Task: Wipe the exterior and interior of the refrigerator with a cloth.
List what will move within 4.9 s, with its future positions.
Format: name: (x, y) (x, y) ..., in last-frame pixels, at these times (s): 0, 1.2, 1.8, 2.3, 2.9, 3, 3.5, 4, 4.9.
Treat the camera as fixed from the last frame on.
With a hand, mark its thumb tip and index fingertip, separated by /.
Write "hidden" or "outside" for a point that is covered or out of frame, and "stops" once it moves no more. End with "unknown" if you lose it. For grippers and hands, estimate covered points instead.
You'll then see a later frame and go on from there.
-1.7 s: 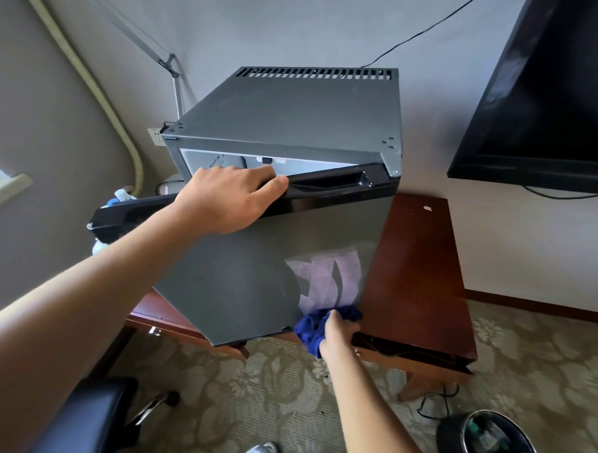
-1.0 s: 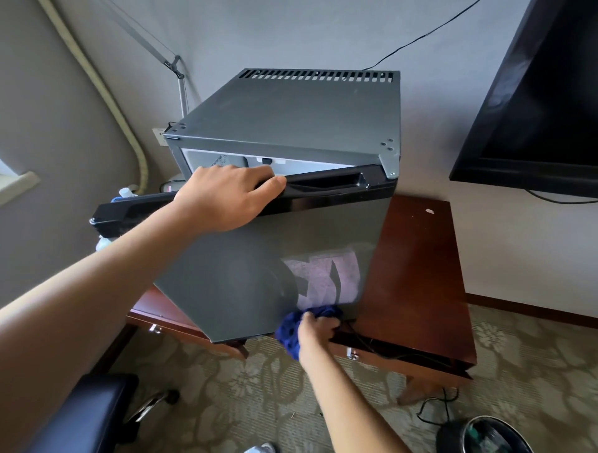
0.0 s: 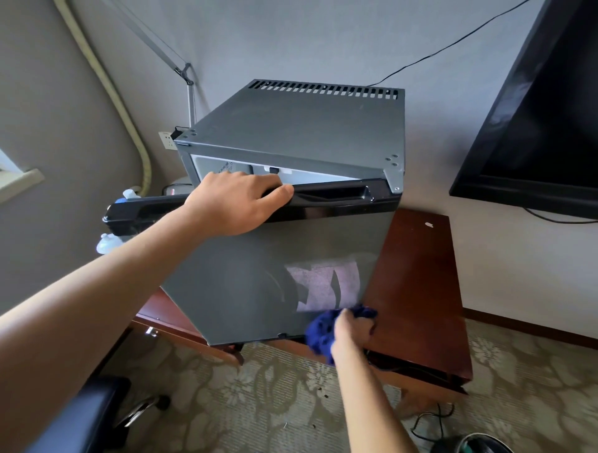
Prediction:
blue cloth: (329, 331) (299, 333) (290, 334) (242, 344) (268, 324) (274, 324) (290, 318) (354, 293) (239, 291)
gray mini fridge door: (269, 263) (268, 268) (266, 270) (268, 272) (266, 277) (264, 276) (264, 283) (268, 283) (275, 280)
left hand: (289, 183)/(268, 198) (287, 183)/(266, 200) (287, 185)/(264, 202) (286, 187)/(264, 204) (289, 193)/(269, 206) (289, 193)/(270, 205) (291, 197)/(267, 209) stops
right hand: (345, 315)/(354, 318) (319, 307)/(323, 309) (312, 306)/(319, 310) (249, 315)/(266, 318) (270, 327)/(292, 316) (267, 326)/(295, 316) (289, 315)/(309, 307) (346, 289)/(365, 287) (237, 320)/(239, 279)

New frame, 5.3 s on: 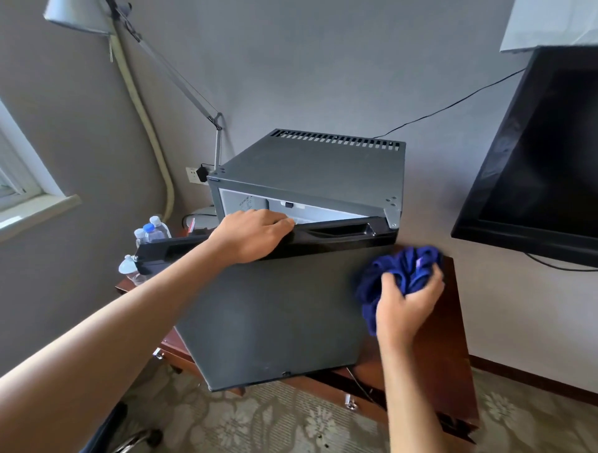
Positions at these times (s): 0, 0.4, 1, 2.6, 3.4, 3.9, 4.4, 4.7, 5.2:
blue cloth: (397, 276) (276, 217) (376, 218) (244, 366) (318, 192) (202, 226) (206, 234) (340, 221) (275, 223)
gray mini fridge door: (276, 301) (263, 307) (271, 306) (269, 271) (215, 262) (190, 263) (190, 270) (206, 259) (224, 267)
left hand: (289, 215)/(277, 235) (266, 188)/(275, 194) (281, 235)/(296, 219) (199, 214)/(197, 227) (189, 226)/(205, 203) (182, 255)/(186, 189) (181, 259)/(191, 196) (177, 250)/(193, 200) (177, 253)/(194, 212)
right hand: (388, 273)/(416, 262) (257, 227)/(274, 207) (422, 211)/(396, 173) (226, 362)/(235, 359) (286, 223)/(298, 241) (213, 252)/(212, 214) (197, 261)/(230, 239) (359, 247)/(359, 213) (298, 249)/(302, 238)

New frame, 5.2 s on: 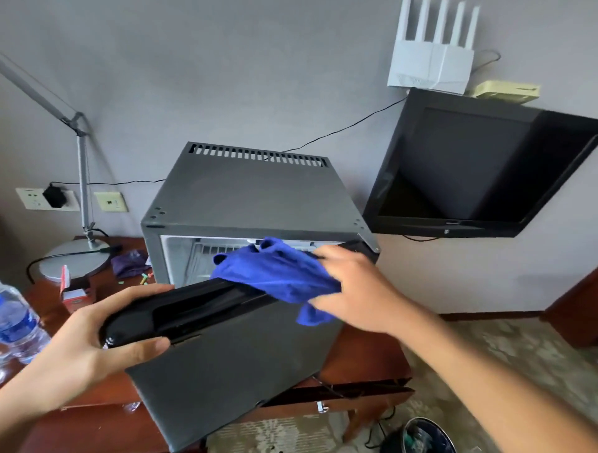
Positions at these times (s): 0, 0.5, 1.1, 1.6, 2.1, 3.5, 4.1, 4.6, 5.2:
blue cloth: (278, 274) (321, 242) (205, 272) (319, 241) outside (411, 273) (441, 320) (444, 325) (481, 338)
gray mini fridge door: (243, 347) (243, 342) (246, 350) (259, 345) (335, 332) (422, 393) (395, 398) (382, 388) (399, 393)
light blue plastic shelf rail: hidden hidden hidden hidden (308, 377) (308, 377) (456, 449) outside outside
left hand: (166, 354)/(174, 288) (176, 338)/(163, 297) (118, 283)/(139, 266) (128, 310)/(167, 304) outside (388, 296)/(389, 260) (407, 388)/(390, 403) (401, 414)/(395, 401) (321, 440)/outside
right hand: (317, 298)/(314, 285) (315, 240)/(338, 244) (214, 292)/(216, 272) (311, 241)/(323, 229) outside (428, 259)/(431, 264) (461, 344)/(468, 309) (460, 343)/(465, 315) (506, 333)/(512, 331)

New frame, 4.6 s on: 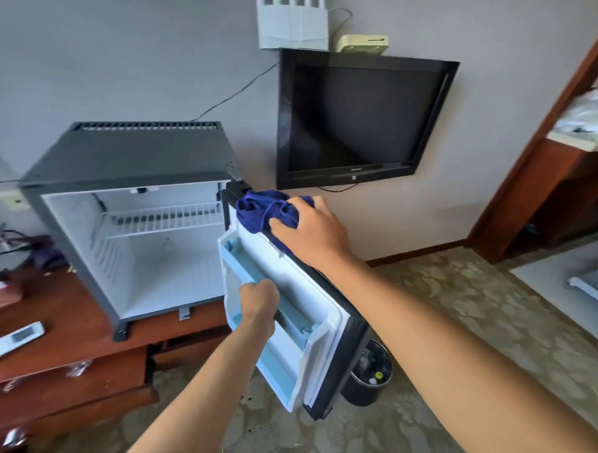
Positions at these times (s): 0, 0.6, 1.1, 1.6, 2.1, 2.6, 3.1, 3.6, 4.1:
blue cloth: (266, 212) (286, 212) (94, 335) (45, 358) outside (45, 295) (4, 410) (11, 401) (17, 311)
light blue plastic shelf rail: (266, 294) (173, 346) outside outside outside outside outside outside outside
left hand: (265, 292)/(267, 288) (177, 302)/(203, 322) (70, 358)/(84, 339) (3, 335)/(48, 337) outside/(3, 350) outside/(10, 342) outside outside outside
right hand: (274, 219)/(285, 204) (295, 202)/(307, 204) (97, 307)/(91, 310) (20, 323)/(50, 330) outside/(10, 359) (10, 301)/(41, 314) outside outside/(18, 376) outside/(10, 310)

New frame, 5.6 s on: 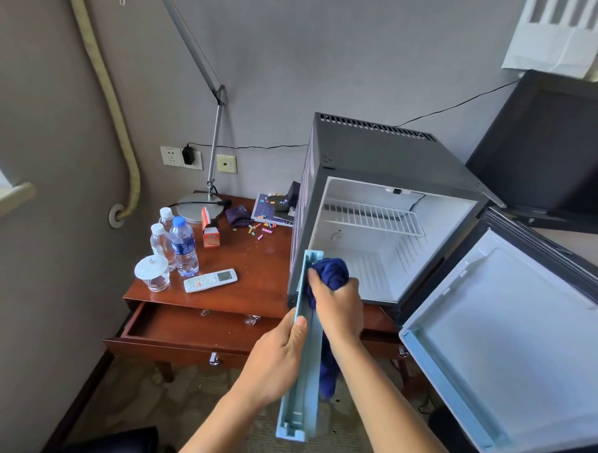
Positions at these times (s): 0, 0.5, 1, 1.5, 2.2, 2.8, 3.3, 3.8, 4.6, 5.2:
blue cloth: (329, 285) (304, 372) (329, 298) (299, 359) (283, 349) (278, 263) (289, 361) (326, 276) (287, 384) (319, 372)
light blue plastic shelf rail: (306, 346) (274, 331) (259, 359) (244, 325) (261, 297) (269, 311) (280, 298) (268, 343) (287, 292) (298, 306)
left hand: (303, 313)/(316, 310) (275, 305)/(285, 296) (275, 340)/(298, 309) (241, 315)/(237, 310) (272, 291)/(272, 310) (272, 304)/(273, 315) (283, 295)/(281, 315) (287, 328)/(266, 348) (287, 285)/(280, 314) (299, 279)/(306, 294)
right hand: (309, 268)/(331, 286) (283, 360)/(298, 347) (312, 271)/(308, 282) (281, 317)/(276, 314) (276, 318)/(272, 317) (276, 247)/(283, 244) (301, 271)/(304, 277) (310, 243)/(304, 250) (290, 333)/(292, 331) (306, 347)/(310, 340)

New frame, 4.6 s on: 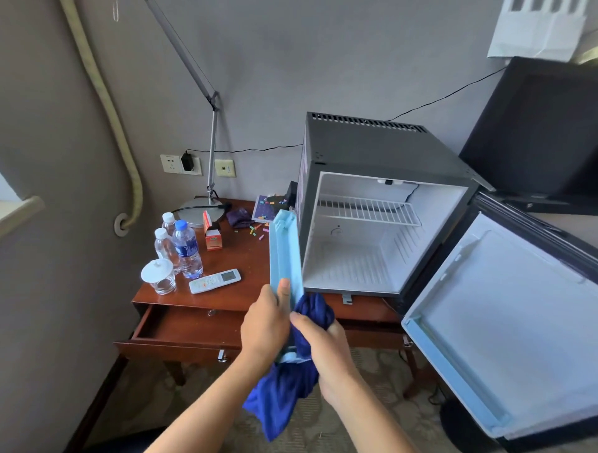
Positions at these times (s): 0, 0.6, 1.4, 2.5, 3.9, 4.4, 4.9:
blue cloth: (290, 369) (319, 356) (292, 253) (377, 338) (304, 331) (300, 293) (284, 365)
light blue plastic shelf rail: (286, 283) (296, 295) (304, 323) (328, 328) (280, 305) (312, 316) (268, 277)
left hand: (285, 276)/(280, 305) (296, 269)/(305, 285) (286, 275)/(313, 284) (337, 296)/(341, 316) (277, 315)/(272, 335) (299, 329)/(295, 339) (252, 304)/(259, 306)
right hand: (290, 321)/(292, 319) (305, 333)/(310, 327) (282, 263)/(295, 250) (380, 302)/(376, 298) (297, 297)/(299, 301) (324, 275)/(303, 287) (289, 329)/(278, 329)

